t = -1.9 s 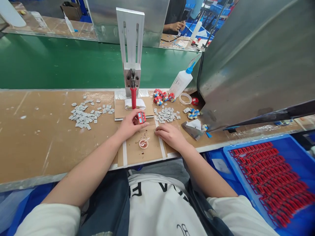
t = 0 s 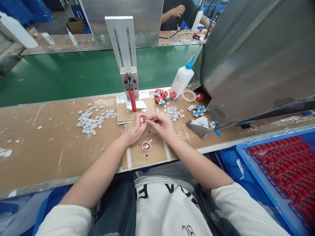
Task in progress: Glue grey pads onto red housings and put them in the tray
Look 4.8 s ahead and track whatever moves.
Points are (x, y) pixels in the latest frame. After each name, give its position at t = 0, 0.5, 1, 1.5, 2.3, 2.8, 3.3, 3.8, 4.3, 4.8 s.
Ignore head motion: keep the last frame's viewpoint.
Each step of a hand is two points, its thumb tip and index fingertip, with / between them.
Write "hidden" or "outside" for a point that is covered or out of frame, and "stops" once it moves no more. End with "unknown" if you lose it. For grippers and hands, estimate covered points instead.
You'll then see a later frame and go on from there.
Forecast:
right hand: (145, 120)/(146, 122) (147, 121)/(146, 123) (145, 124)/(148, 128) (145, 124)/(148, 129) (146, 125)/(147, 130) (146, 124)/(148, 129) (145, 127)/(148, 129) (147, 123)/(151, 128) (146, 127)/(149, 130) (146, 128)/(149, 131)

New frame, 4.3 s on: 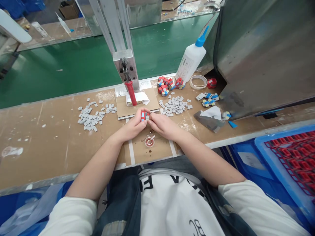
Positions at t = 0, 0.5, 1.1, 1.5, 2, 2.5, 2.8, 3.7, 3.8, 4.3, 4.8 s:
red plastic housing: (145, 116) (145, 118) (145, 115) (137, 114) (127, 116) (123, 109) (131, 118) (125, 114) (130, 117) (135, 118) (139, 120)
left hand: (145, 121)/(148, 113) (147, 124)/(149, 114) (147, 121)/(148, 113) (138, 119)/(138, 110) (128, 115)/(130, 110) (133, 117)/(128, 103) (141, 124)/(138, 112) (126, 117)/(127, 109) (136, 124)/(133, 111) (141, 128)/(139, 113) (144, 129)/(142, 115)
right hand: (148, 122)/(151, 125) (148, 123)/(152, 126) (148, 120)/(152, 125) (168, 110)/(168, 118) (160, 123)/(162, 130) (184, 103)/(183, 109) (187, 90)/(186, 95) (201, 92)/(200, 96) (207, 100)/(207, 107) (147, 136)/(157, 140) (147, 143)/(163, 146)

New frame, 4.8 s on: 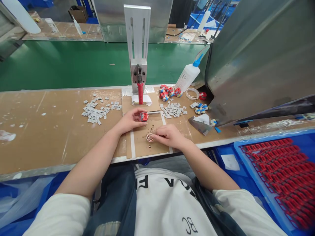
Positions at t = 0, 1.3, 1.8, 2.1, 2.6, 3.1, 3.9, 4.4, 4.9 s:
red plastic housing: (143, 117) (144, 120) (144, 121) (144, 117) (145, 118) (145, 119) (146, 120) (144, 116) (151, 109)
thin glue applicator stick: (151, 136) (154, 117) (153, 115) (151, 135) (151, 136) (155, 135) (153, 121) (154, 137) (154, 137)
left hand: (147, 125)/(146, 113) (150, 129)/(149, 118) (151, 129)/(149, 118) (150, 126)/(148, 114) (150, 127)/(148, 115) (150, 127)/(149, 116) (151, 129)/(149, 117) (149, 123)/(146, 111) (158, 118)/(152, 102)
right hand: (150, 136)/(163, 141) (155, 113)/(166, 122) (156, 111)/(166, 121) (150, 131)/(162, 136) (152, 135)/(163, 139) (156, 135)/(164, 137) (156, 121)/(162, 126) (171, 124)/(175, 125) (196, 112)/(195, 110)

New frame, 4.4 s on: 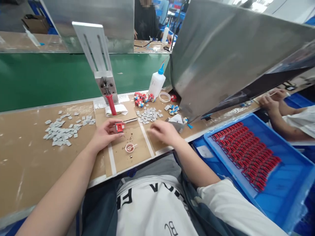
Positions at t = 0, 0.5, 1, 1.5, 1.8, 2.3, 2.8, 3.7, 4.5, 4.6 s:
red plastic housing: (119, 127) (122, 120) (121, 129) (119, 132) (121, 132) (118, 131) (100, 115) (103, 104) (111, 104) (111, 105)
white, blue and yellow insert: hidden (170, 112) (151, 119) (126, 129) (127, 130) (124, 128) (108, 119) hidden hidden hidden
red press lever: (112, 105) (112, 105) (112, 105) (112, 105) (112, 105) (112, 105) (112, 105) (104, 85) (115, 106) (115, 109)
left hand: (125, 134)/(121, 122) (131, 128)/(124, 113) (123, 136)/(128, 123) (114, 123)/(131, 125) (117, 123)/(131, 125) (132, 136)/(130, 119) (112, 121)/(103, 108) (110, 108)/(107, 102) (117, 109)/(115, 102) (117, 109)/(115, 102)
right hand: (148, 130)/(152, 130) (170, 114)/(169, 113) (154, 123)/(149, 116) (128, 133)/(120, 127) (130, 132)/(123, 129) (130, 132)/(122, 133) (116, 107)/(116, 105) (82, 68)/(101, 90) (103, 103)/(113, 109) (104, 108)/(112, 111)

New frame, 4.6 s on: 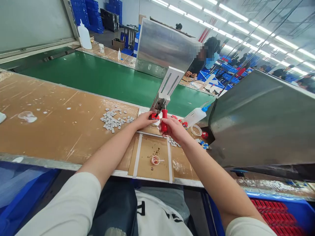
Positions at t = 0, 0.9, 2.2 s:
red press lever: (164, 122) (163, 122) (153, 113)
left hand: (157, 121)/(157, 114) (158, 122)/(157, 115) (147, 117)/(142, 112)
right hand: (161, 119)/(161, 122) (161, 120)/(158, 123) (206, 169)/(200, 171)

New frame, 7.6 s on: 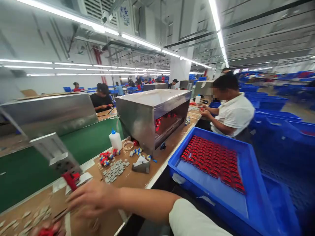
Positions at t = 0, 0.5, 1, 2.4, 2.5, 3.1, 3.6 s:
red plastic housing: hidden outside outside (75, 210) (77, 211) (77, 215) (72, 215)
right hand: (73, 221)/(74, 216) (99, 193)/(108, 195) (96, 226)/(110, 213) (95, 216)/(109, 207) (96, 213)/(109, 205) (96, 208)/(109, 201) (95, 213)/(109, 204)

